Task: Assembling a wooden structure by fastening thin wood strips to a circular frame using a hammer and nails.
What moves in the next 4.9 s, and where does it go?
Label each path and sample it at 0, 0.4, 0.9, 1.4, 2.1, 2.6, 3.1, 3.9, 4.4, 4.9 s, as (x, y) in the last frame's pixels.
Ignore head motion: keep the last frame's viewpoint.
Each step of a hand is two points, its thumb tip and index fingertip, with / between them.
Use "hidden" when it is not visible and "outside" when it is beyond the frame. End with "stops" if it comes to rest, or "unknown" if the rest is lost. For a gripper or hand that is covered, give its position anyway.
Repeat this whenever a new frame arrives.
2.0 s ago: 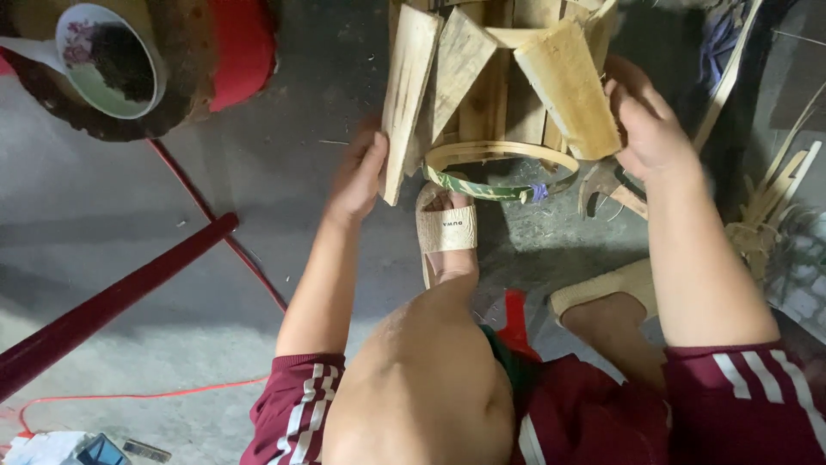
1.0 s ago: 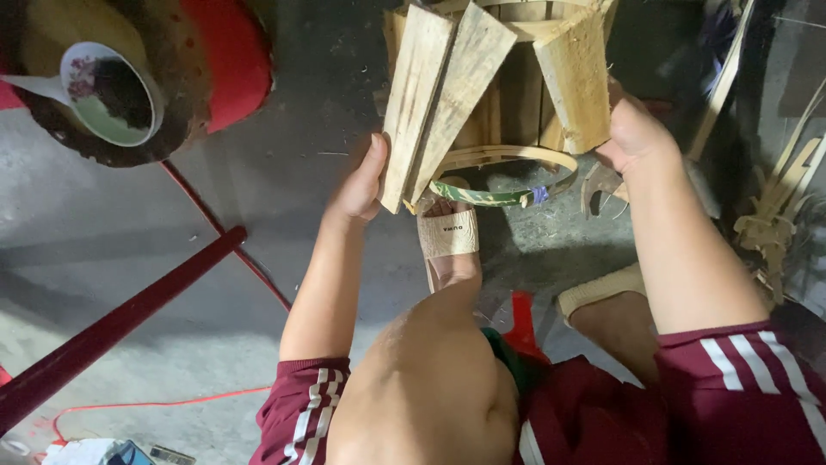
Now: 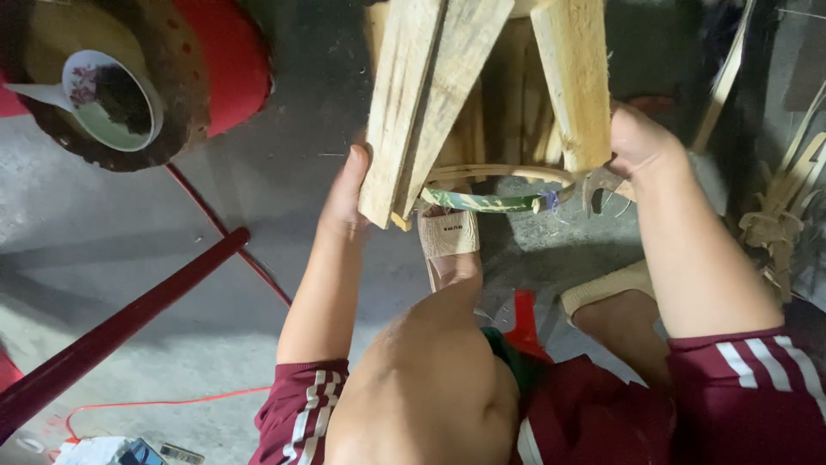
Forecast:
wooden slat frame with bamboo hoops: (488, 93) (470, 88) (468, 87) (467, 92) (469, 94) (465, 95) (458, 103) (456, 101) (467, 98) (483, 88)
left hand: (359, 148)/(408, 122) (349, 146)/(382, 119) (358, 124)/(377, 107) (341, 127)/(381, 116) (361, 130)/(378, 109) (324, 135)/(363, 129) (325, 154)/(357, 153) (473, 174)/(478, 145) (477, 172)/(481, 147) (328, 254)/(331, 246)
right hand: (590, 73)/(546, 107) (590, 50)/(547, 92) (513, 189)/(534, 173) (553, 149)/(569, 153) (494, 171)/(506, 159) (489, 155)/(504, 158) (495, 146)/(502, 145) (492, 146)/(500, 155) (512, 141)/(513, 155) (509, 141)/(509, 162)

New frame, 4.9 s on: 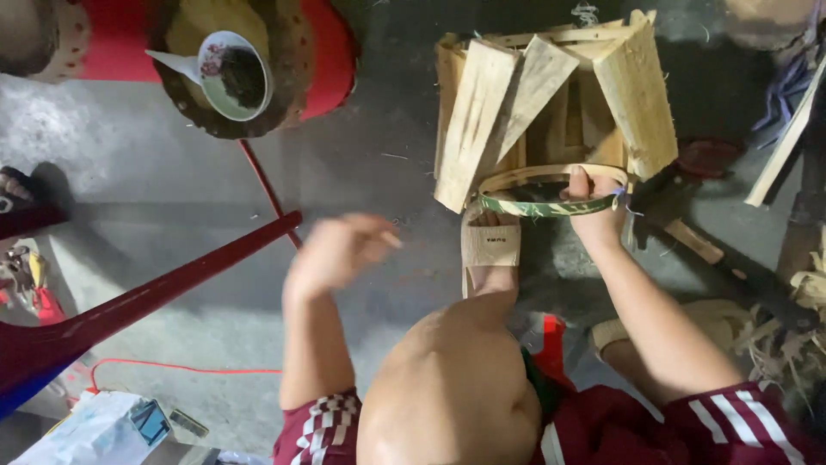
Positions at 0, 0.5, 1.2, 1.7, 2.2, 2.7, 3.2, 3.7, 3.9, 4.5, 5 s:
left hand: (388, 243)/(390, 237) (245, 74)/(249, 92) (226, 72)/(230, 83) (322, 165)/(321, 148) (524, 267)/(530, 264) (543, 226)/(543, 223) (551, 215)/(549, 205) (548, 210)/(554, 198) (542, 206)/(549, 193) (530, 202)/(519, 212) (547, 207)/(558, 188)
right hand: (570, 166)/(566, 187) (578, 167)/(568, 194) (577, 167)/(570, 190) (571, 167)/(567, 187) (570, 169)/(573, 179) stops

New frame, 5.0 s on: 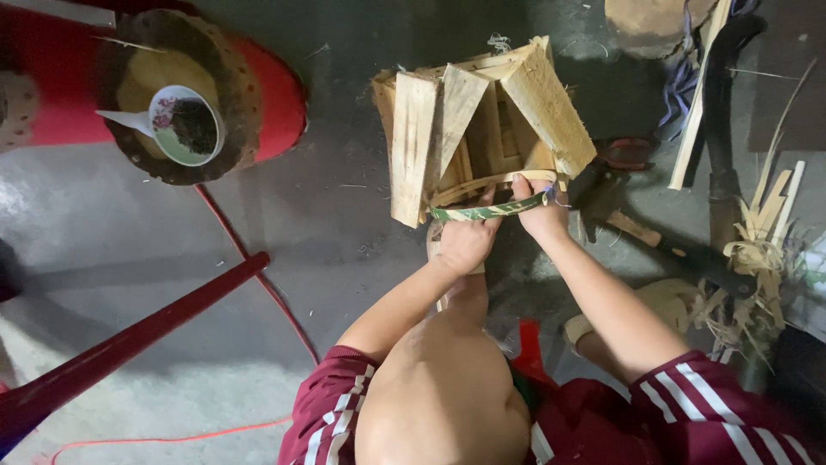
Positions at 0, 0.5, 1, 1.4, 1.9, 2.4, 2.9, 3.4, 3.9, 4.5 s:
claw hammer with wooden handle: (650, 238) (650, 238) (650, 238) (650, 238) (650, 238) (650, 238) (650, 238) (650, 238) (650, 238) (632, 261)
left hand: (495, 213)/(501, 195) (493, 199)/(490, 190) (490, 193)/(489, 189) (484, 175)/(484, 170) (484, 212)/(483, 218) (483, 215)/(487, 203) (498, 212)/(494, 180) (494, 196)/(494, 184) (497, 186)/(491, 184) (495, 185)/(490, 183)
right hand: (513, 178)/(517, 184) (516, 177)/(518, 186) (499, 189)/(497, 186) (494, 188)/(494, 186) (501, 177)/(500, 176) (497, 179)/(502, 172) (495, 181)/(499, 173) (496, 188)/(494, 177) (616, 223)/(627, 212) (616, 241)/(622, 248)

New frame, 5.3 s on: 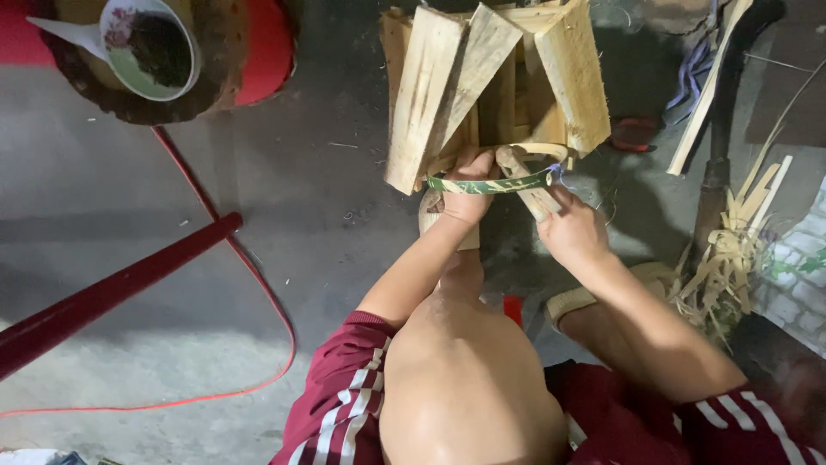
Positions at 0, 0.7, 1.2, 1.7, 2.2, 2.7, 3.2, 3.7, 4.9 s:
claw hammer with wooden handle: (542, 203) (551, 198) (541, 197) (540, 196) (560, 192) (550, 190) (557, 193) (548, 195) (543, 199)
left hand: (500, 158)/(497, 152) (500, 162)/(493, 161) (501, 165)/(495, 160) (501, 165)/(496, 155) (499, 163)/(496, 154) (481, 175)/(493, 159) stops
right hand: (544, 213)/(548, 197) (539, 204)/(550, 193) (532, 202)/(549, 194) (535, 205)/(548, 194) (529, 191)/(550, 198) (526, 195)/(539, 197) (533, 199)/(549, 209) (525, 198)/(539, 199) (536, 206)/(548, 192)

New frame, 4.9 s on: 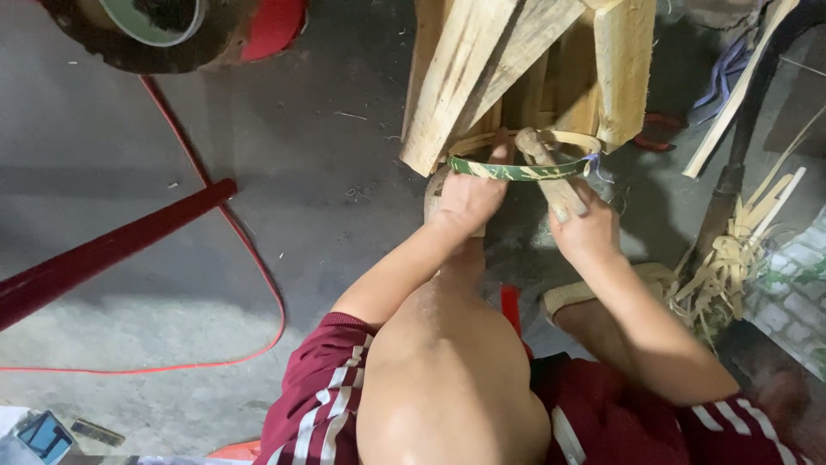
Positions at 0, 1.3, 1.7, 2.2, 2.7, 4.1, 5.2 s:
claw hammer with wooden handle: (560, 192) (540, 194) (560, 200) (549, 189) (543, 193) (541, 191) (575, 227)
left hand: (498, 168)/(506, 137) (501, 167)/(511, 138) (499, 171)/(508, 139) (490, 176)/(498, 143) (498, 176)/(503, 145) (495, 173)/(507, 159) (500, 172)/(505, 134)
right hand: (550, 199)/(564, 185) (549, 199)/(556, 183) (561, 208)/(565, 186) (551, 195)/(560, 189) (552, 200)/(563, 194) (550, 196)/(555, 193) (574, 222)/(586, 217)

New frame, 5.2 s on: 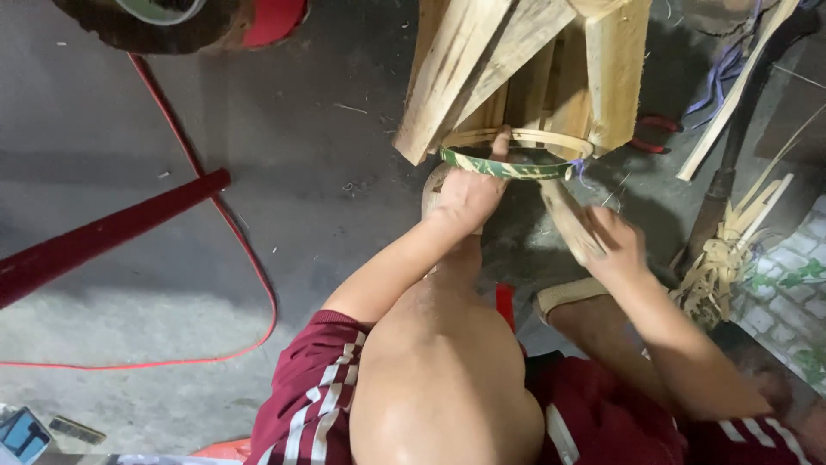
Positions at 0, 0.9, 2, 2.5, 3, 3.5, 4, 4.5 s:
wooden slat frame with bamboo hoops: (524, 72) (520, 79) (546, 44) (521, 37) (525, 44) (508, 52) (513, 57) (532, 64)
claw hammer with wooden handle: (576, 227) hidden hidden (752, 156) stops
left hand: (501, 172)/(508, 133) (383, 73)/(387, 57) outside/(433, 40) outside (380, 33)/(399, 7) (356, 45)/(416, 46) (403, 78)/(417, 60) (430, 85)/(442, 53)
right hand: (574, 223)/(585, 218) (648, 109)/(648, 102) (621, 19)/(596, 47) (611, 10)/(594, 32) (671, 114)/(651, 119) (550, 164)/(571, 150) (541, 150)/(596, 116) (546, 158)/(558, 151)

